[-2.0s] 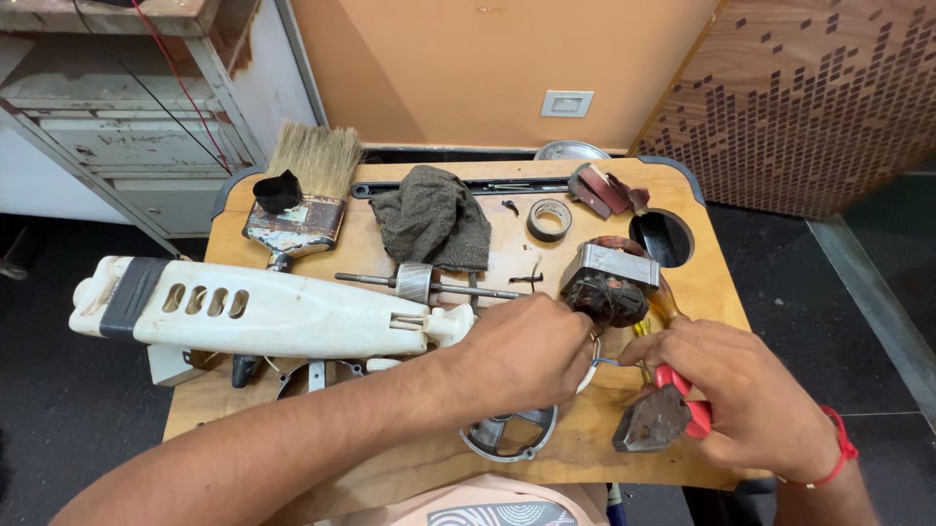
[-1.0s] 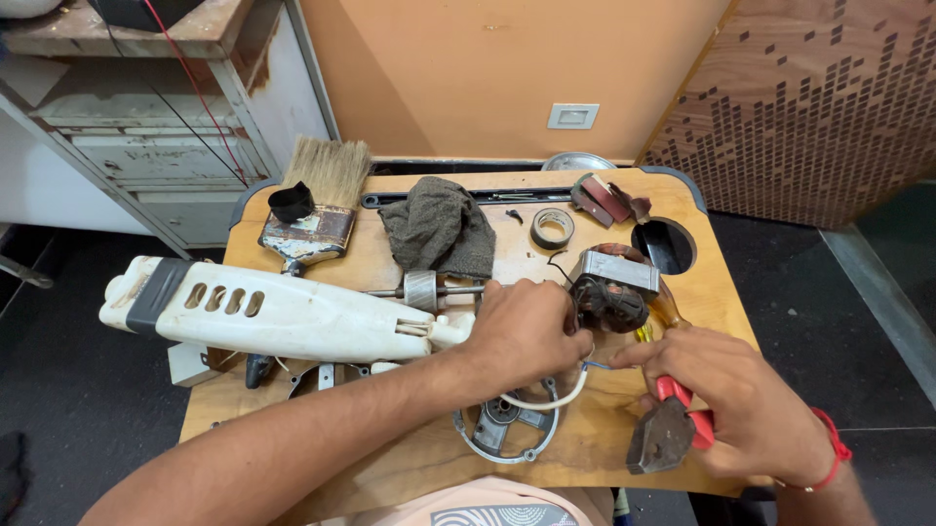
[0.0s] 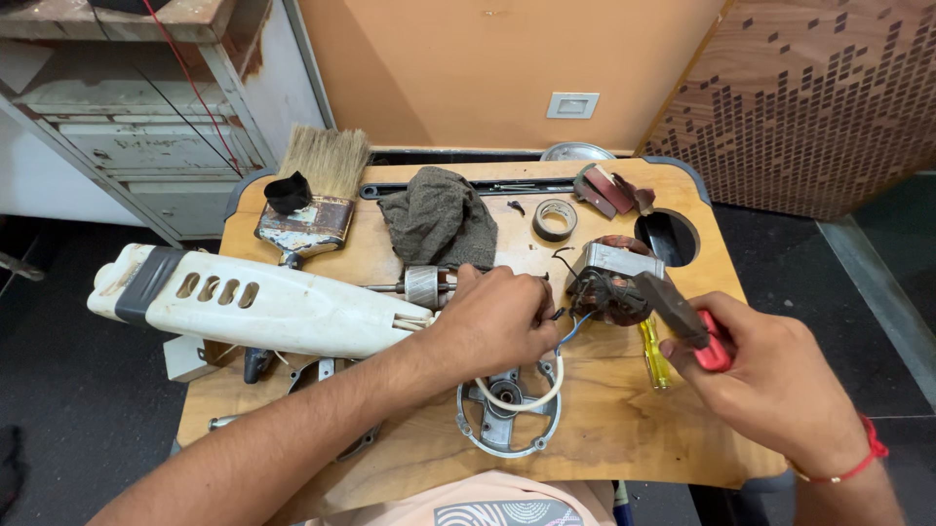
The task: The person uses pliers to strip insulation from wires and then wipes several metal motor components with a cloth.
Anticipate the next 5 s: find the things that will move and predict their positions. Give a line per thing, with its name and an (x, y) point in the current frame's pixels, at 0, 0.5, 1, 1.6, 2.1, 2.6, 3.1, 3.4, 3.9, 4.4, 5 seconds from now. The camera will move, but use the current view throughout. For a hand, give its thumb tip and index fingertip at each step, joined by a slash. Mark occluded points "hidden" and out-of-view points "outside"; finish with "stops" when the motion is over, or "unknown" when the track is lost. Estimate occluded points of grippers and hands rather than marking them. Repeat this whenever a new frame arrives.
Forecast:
red-handled pliers: (702, 336) (635, 300) (626, 278) (627, 284) (680, 325) (669, 388) (686, 345) (694, 334) (673, 259) (678, 255) (677, 276)
motor stator with copper windings: (614, 281) (608, 271) (600, 302) (603, 263) (612, 283) stops
left hand: (549, 333)/(537, 331) (550, 340)/(533, 335) (548, 351)/(524, 346) (551, 346)/(530, 337) (553, 338)/(542, 339) (556, 341)/(548, 345) (561, 351)/(547, 349) (556, 349)/(546, 351) (556, 348)/(548, 349) (560, 347)/(547, 348) (558, 360)/(538, 353)
right hand: (672, 352)/(691, 331) (639, 316)/(641, 265) (587, 307)/(611, 249) (589, 306)/(616, 249) (653, 341)/(668, 295) (643, 415)/(674, 380) (703, 356)/(701, 315) (723, 331)/(706, 281) (675, 269)/(651, 244) (662, 264)/(650, 249) (669, 281)/(672, 272)

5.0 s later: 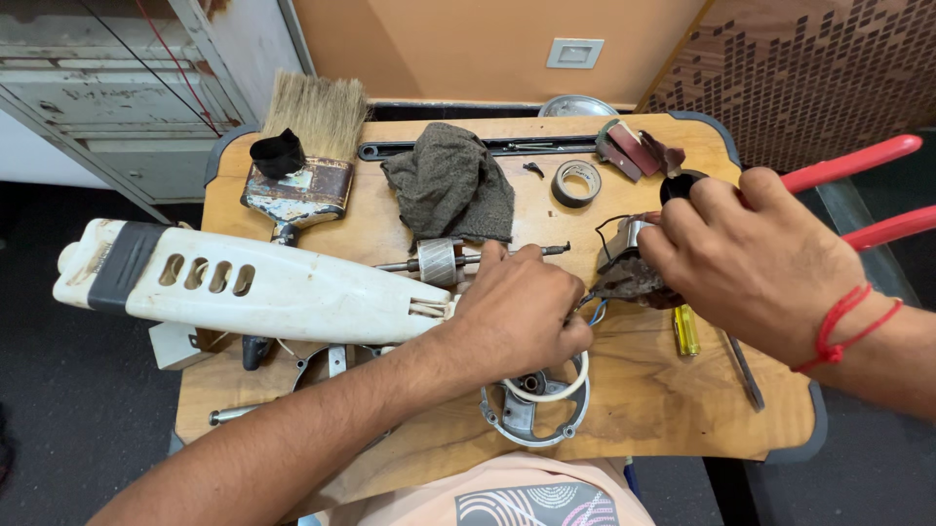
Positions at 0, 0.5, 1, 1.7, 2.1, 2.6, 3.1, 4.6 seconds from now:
red-handled pliers: (702, 245) (707, 253) (690, 257) (702, 248) (711, 240) (707, 245) (705, 250) (718, 259)
white cable with coloured wires: (578, 381) (578, 385) (591, 370) (592, 371) (591, 371) (589, 375) (593, 376) (594, 364)
left hand: (573, 335)/(551, 327) (574, 332)/(550, 325) (589, 315)/(565, 316) (596, 302)/(577, 305) (591, 301)/(569, 311) (582, 316)/(573, 312) (587, 320)/(570, 317) (588, 306)/(573, 302)
right hand: (694, 251)/(697, 241) (690, 252)/(681, 229) (708, 291)/(695, 234) (725, 220)/(707, 216) (740, 202)/(727, 178) (722, 226)/(701, 190) (721, 223)/(713, 213) (732, 253)/(732, 233)

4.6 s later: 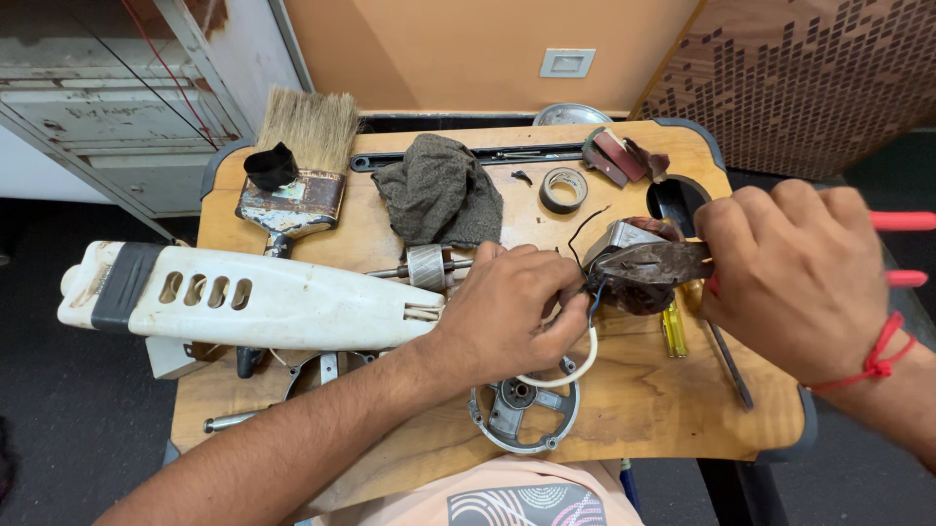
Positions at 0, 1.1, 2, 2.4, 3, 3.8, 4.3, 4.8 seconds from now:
red-handled pliers: (705, 260) (736, 220) (717, 268) (704, 288) (736, 337) (736, 306) (699, 315) (725, 325)
left hand: (578, 309)/(563, 305) (586, 300)/(571, 298) (601, 327)/(604, 314) (600, 336)/(600, 316) (657, 393)/(678, 338) (634, 335)/(602, 326) (615, 327)/(604, 311) (643, 333)/(617, 321)
right hand: (718, 253)/(717, 234) (752, 198)/(750, 158) (737, 269)/(715, 213) (719, 295)/(709, 258) (736, 353)/(728, 322) (747, 318)/(733, 271) (712, 328)/(707, 279) (694, 335)/(710, 321)

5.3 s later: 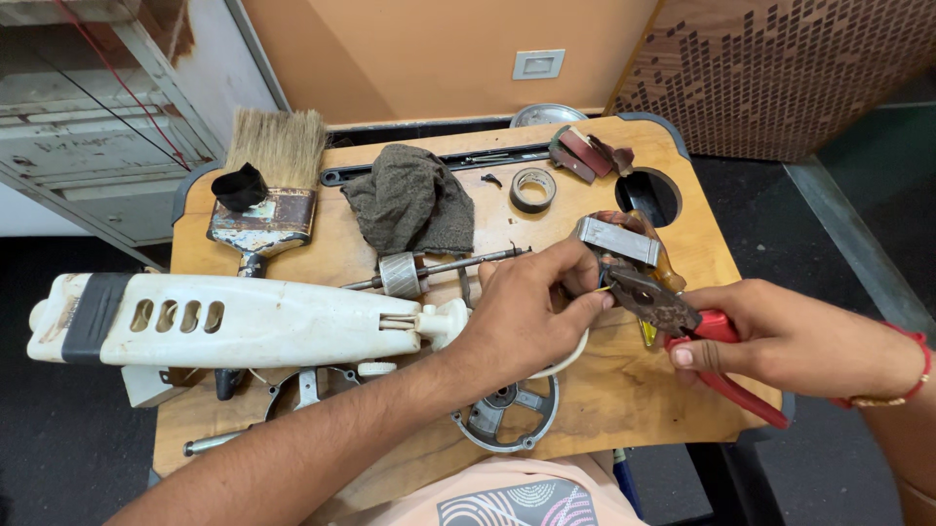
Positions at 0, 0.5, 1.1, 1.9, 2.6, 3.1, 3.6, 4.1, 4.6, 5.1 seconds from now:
red-handled pliers: (698, 330) (728, 313) (692, 364) (665, 339) (643, 290) (649, 264) (676, 247) (654, 233) (655, 232) (671, 223)
white cable with coloured wires: (575, 355) (576, 357) (573, 348) (577, 354) (572, 356) hidden hidden hidden hidden (582, 262)
left hand: (605, 304)/(583, 295) (611, 307)/(595, 295) (599, 304)/(588, 293) (595, 316)/(601, 290) (606, 306)/(604, 301) (618, 286)/(608, 297) (636, 251)/(626, 257) (633, 242)/(614, 264) (627, 238)/(611, 261) (617, 259)/(589, 258)
right hand: (667, 357)/(684, 357) (710, 335)/(721, 294) (691, 370)/(664, 378) (652, 388)/(640, 340) (659, 303)/(647, 258) (659, 273)/(647, 234) (670, 262)/(643, 230) (646, 251)/(660, 231) (637, 251)/(642, 221) (686, 237)/(680, 206)

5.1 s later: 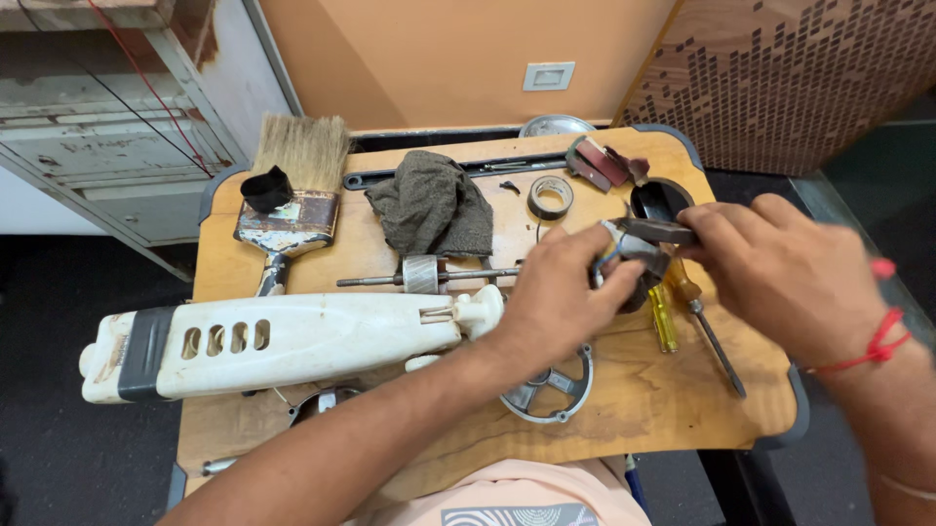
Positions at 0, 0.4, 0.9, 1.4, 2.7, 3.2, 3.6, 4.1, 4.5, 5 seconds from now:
red-handled pliers: (687, 235) (836, 222) (733, 297) (749, 295) (688, 201) (911, 169) (699, 293) (690, 239) (683, 238) (682, 253)
white cable with coloured wires: (600, 272) (570, 344) (552, 356) (554, 349) (557, 338) (557, 337) (561, 327) (560, 314) stops
white plastic fan arm housing: (290, 338) (290, 338) (276, 352) (271, 360) stops
left hand: (635, 270)/(607, 268) (583, 290)/(555, 262) (565, 304)/(549, 310) (562, 293)/(552, 300) (555, 263)/(560, 263) (568, 258)/(560, 252) (574, 260)/(569, 252) (587, 240)/(580, 239) stops
right hand: (702, 250)/(697, 219) (812, 224)/(796, 210) (727, 311)/(691, 247) (681, 318)/(717, 291) (648, 225)/(651, 213) (934, 108)/(874, 79) (722, 303)/(712, 275) (717, 249)/(703, 213) (705, 253)/(696, 216) (698, 272)/(696, 243)

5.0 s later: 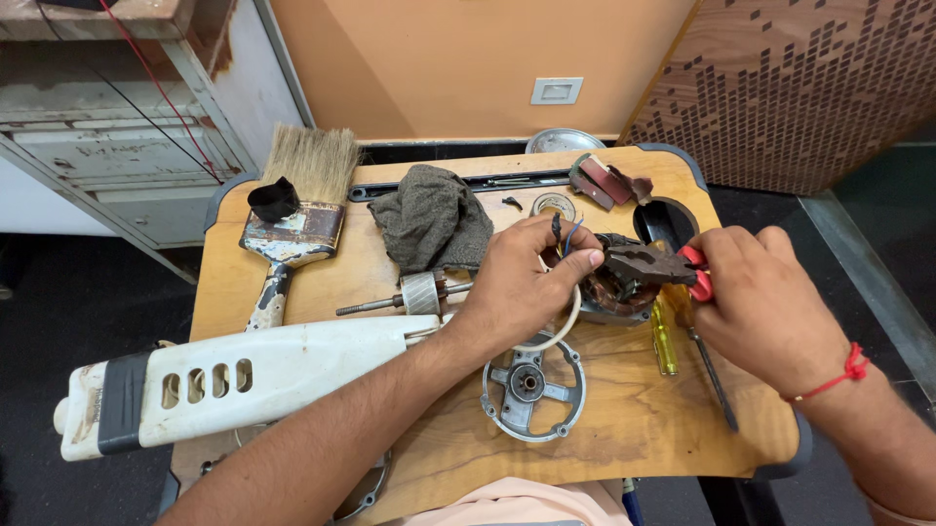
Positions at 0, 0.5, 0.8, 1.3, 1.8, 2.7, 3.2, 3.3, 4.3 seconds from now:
red-handled pliers: (687, 272) (689, 279) (688, 281) (683, 281) (683, 279) (693, 253) (697, 240) (698, 238) (694, 225)
white cable with coloured wires: (567, 327) (568, 329) (567, 329) (567, 330) (566, 329) (566, 335) (557, 334) (556, 334) (579, 277)
left hand: (595, 256)/(587, 250) (595, 256)/(585, 253) (593, 253)/(582, 249) (589, 254)/(583, 252) (588, 255)/(582, 253) (611, 302)/(581, 247) stops
right hand: (703, 291)/(701, 262) (704, 297)/(708, 273) (705, 297)/(712, 278) (694, 298)/(696, 277) (693, 288)/(707, 274) (682, 250)/(707, 234) (689, 213)/(719, 218) (690, 210)/(719, 217) (690, 208)/(717, 205)

